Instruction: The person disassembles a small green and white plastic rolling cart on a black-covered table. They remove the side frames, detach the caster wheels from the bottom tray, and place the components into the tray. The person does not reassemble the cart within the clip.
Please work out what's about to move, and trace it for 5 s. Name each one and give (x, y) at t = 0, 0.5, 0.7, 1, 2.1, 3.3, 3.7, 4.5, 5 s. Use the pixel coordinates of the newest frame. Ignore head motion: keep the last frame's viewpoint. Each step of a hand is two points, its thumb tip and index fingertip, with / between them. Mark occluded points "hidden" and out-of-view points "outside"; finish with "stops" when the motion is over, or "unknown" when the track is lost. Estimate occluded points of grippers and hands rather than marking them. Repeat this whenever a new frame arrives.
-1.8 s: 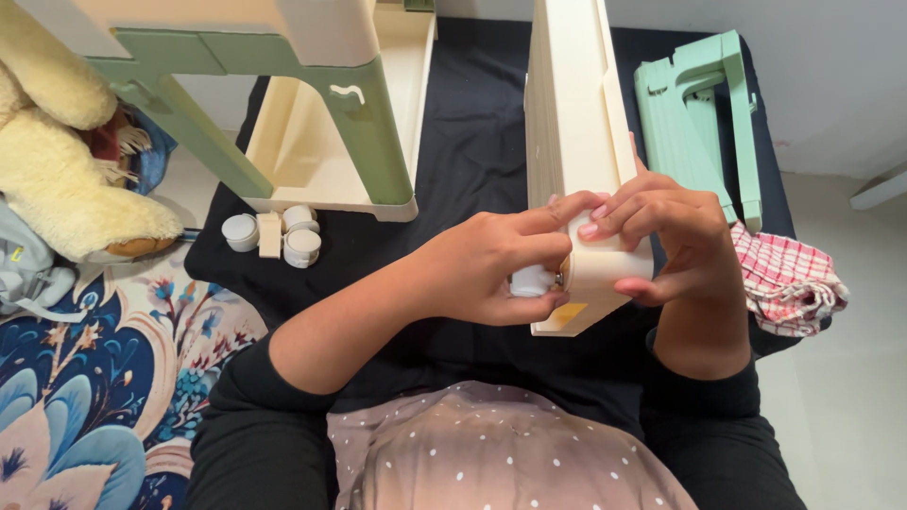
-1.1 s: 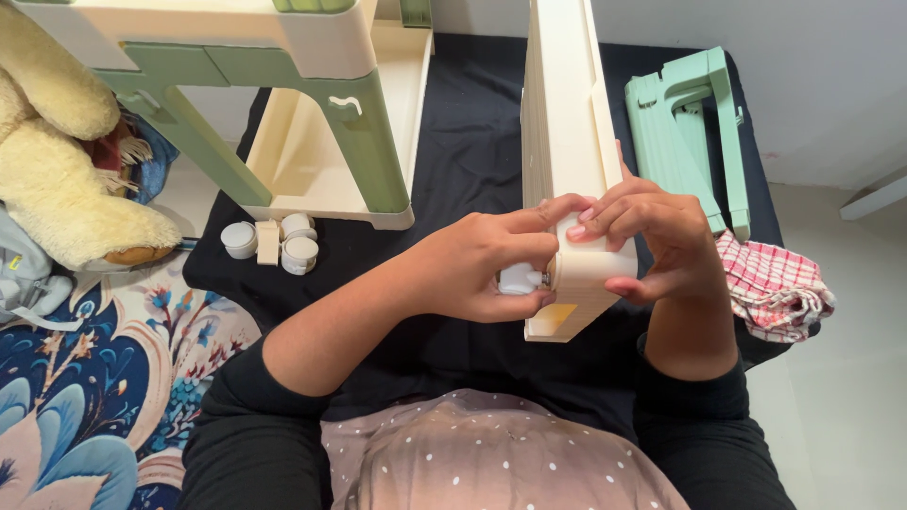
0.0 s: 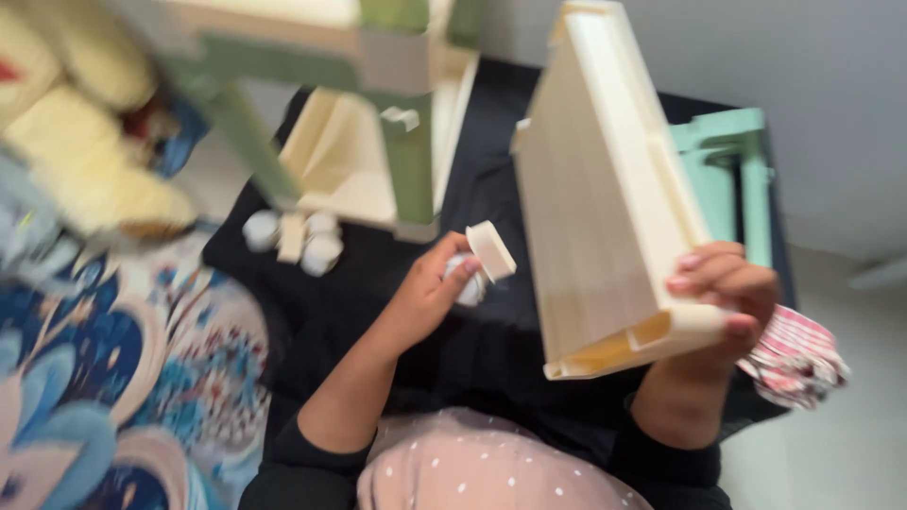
cream plastic tray: (609, 205) hidden hidden hidden (551, 201) (568, 188) stops
bunch of green side frames: (723, 177) (723, 177) (723, 177) (723, 177) (723, 177) (723, 177) (727, 190) (751, 184) (750, 187)
white caster wheels on cream bracket: (476, 266) (248, 230) (279, 234) (270, 232) stops
left hand: (470, 269)/(474, 257) (256, 239)/(233, 231) (273, 239)/(263, 239) (261, 251)/(243, 243) (512, 308)/(520, 263) (592, 269)/(595, 250) (711, 218)/(652, 200) (712, 230)/(691, 206) (731, 217)/(688, 207)

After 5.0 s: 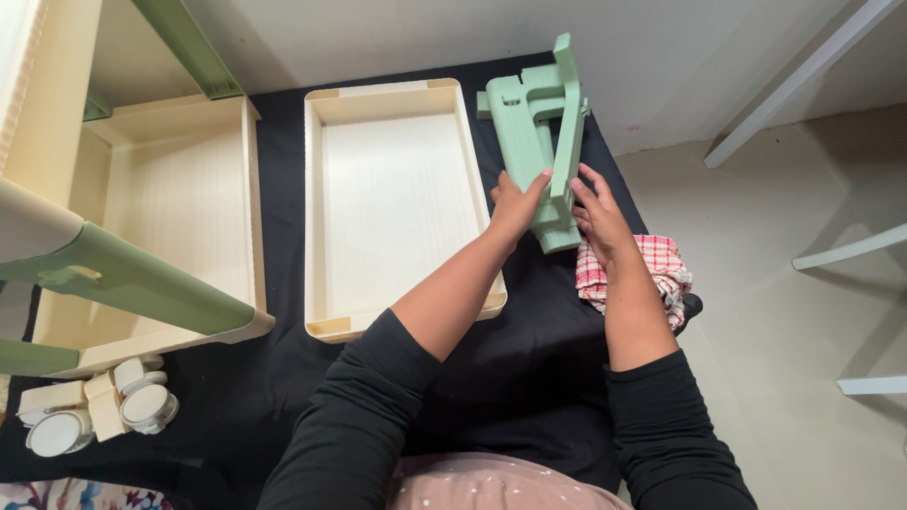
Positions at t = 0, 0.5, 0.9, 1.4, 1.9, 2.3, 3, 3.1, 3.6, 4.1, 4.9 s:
cream plastic tray: (397, 203) (397, 203) (397, 203) (397, 203) (397, 203) (397, 203) (392, 206) (408, 202) (514, 161) (512, 160) (515, 150)
bunch of green side frames: (539, 144) (545, 130) (467, 123) (401, 197) (396, 196) (396, 185) (494, 144) stops
left hand: (547, 170)/(516, 170) (561, 173)/(526, 146) (480, 198)/(432, 163) (373, 245)/(344, 220) (402, 293)/(367, 228) (374, 271)/(353, 231) (346, 348)/(345, 315) (363, 342)/(361, 312) (502, 282)/(502, 249) (500, 278)/(500, 248) (496, 295)/(482, 249)
right hand: (576, 181)/(576, 166) (573, 191)/(591, 153) (504, 220)/(519, 163) (430, 254)/(447, 209) (416, 313)/(405, 252) (379, 304)/(375, 263) (443, 328)/(426, 305) (463, 318)/(445, 295) (581, 261)/(574, 233) (570, 288)/(623, 230) (570, 294)/(598, 267)

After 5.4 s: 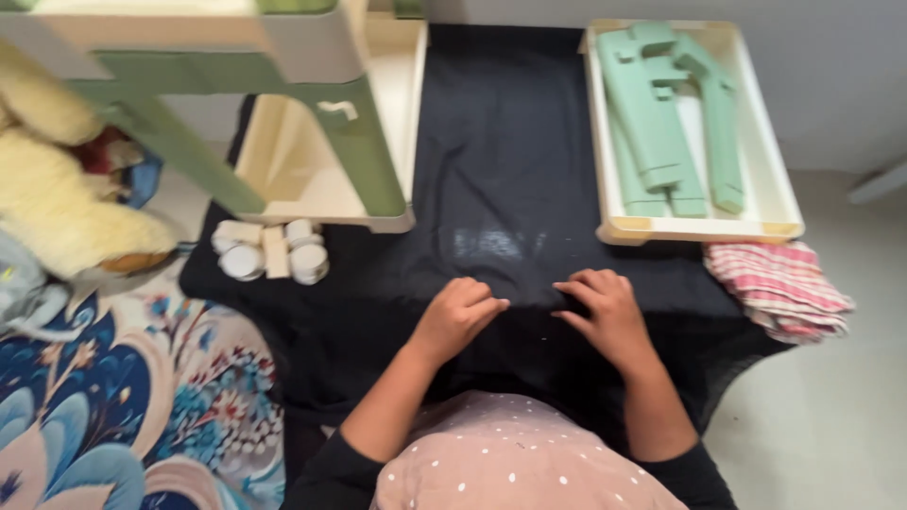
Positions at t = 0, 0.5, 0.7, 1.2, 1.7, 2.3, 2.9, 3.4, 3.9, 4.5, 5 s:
white caster wheels on cream bracket: (238, 249) (238, 249) (238, 249) (251, 249) (285, 261) (563, 218) (625, 176) stops
cluster of white caster wheels: (293, 252) (293, 252) (293, 252) (306, 250) (318, 253) (596, 215) (654, 184) (653, 178) (655, 181) (651, 178) (653, 191)
left hand: (504, 308)/(497, 307) (417, 327)/(413, 316) (257, 278)/(243, 264) (243, 238)/(223, 217) (261, 257)/(254, 233) (550, 212)/(550, 167) (620, 169)/(619, 136) (629, 166)/(623, 134) (632, 171)/(627, 136) (636, 174)/(622, 133) (626, 180)/(620, 160)
right hand: (561, 316)/(560, 285) (521, 309)/(518, 290) (424, 314)/(415, 266) (318, 289)/(317, 209) (319, 289)/(326, 208) (562, 247)/(625, 182) (618, 209)/(668, 152) (623, 205)/(662, 146) (621, 210)/(659, 147) (630, 194)/(663, 135) (694, 180)/(697, 151)

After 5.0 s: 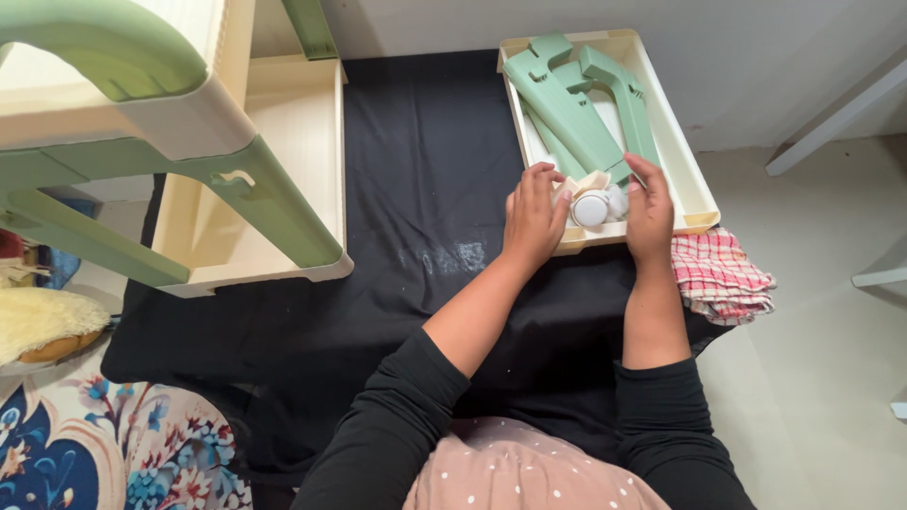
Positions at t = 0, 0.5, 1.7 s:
white caster wheels on cream bracket: (565, 191) (549, 176) (549, 176)
left hand: (568, 195)/(559, 176) (558, 190)/(554, 170) (286, 251)/(264, 237)
right hand: (631, 187)/(629, 159) (783, 381)/(785, 353) (337, 252)/(347, 203)

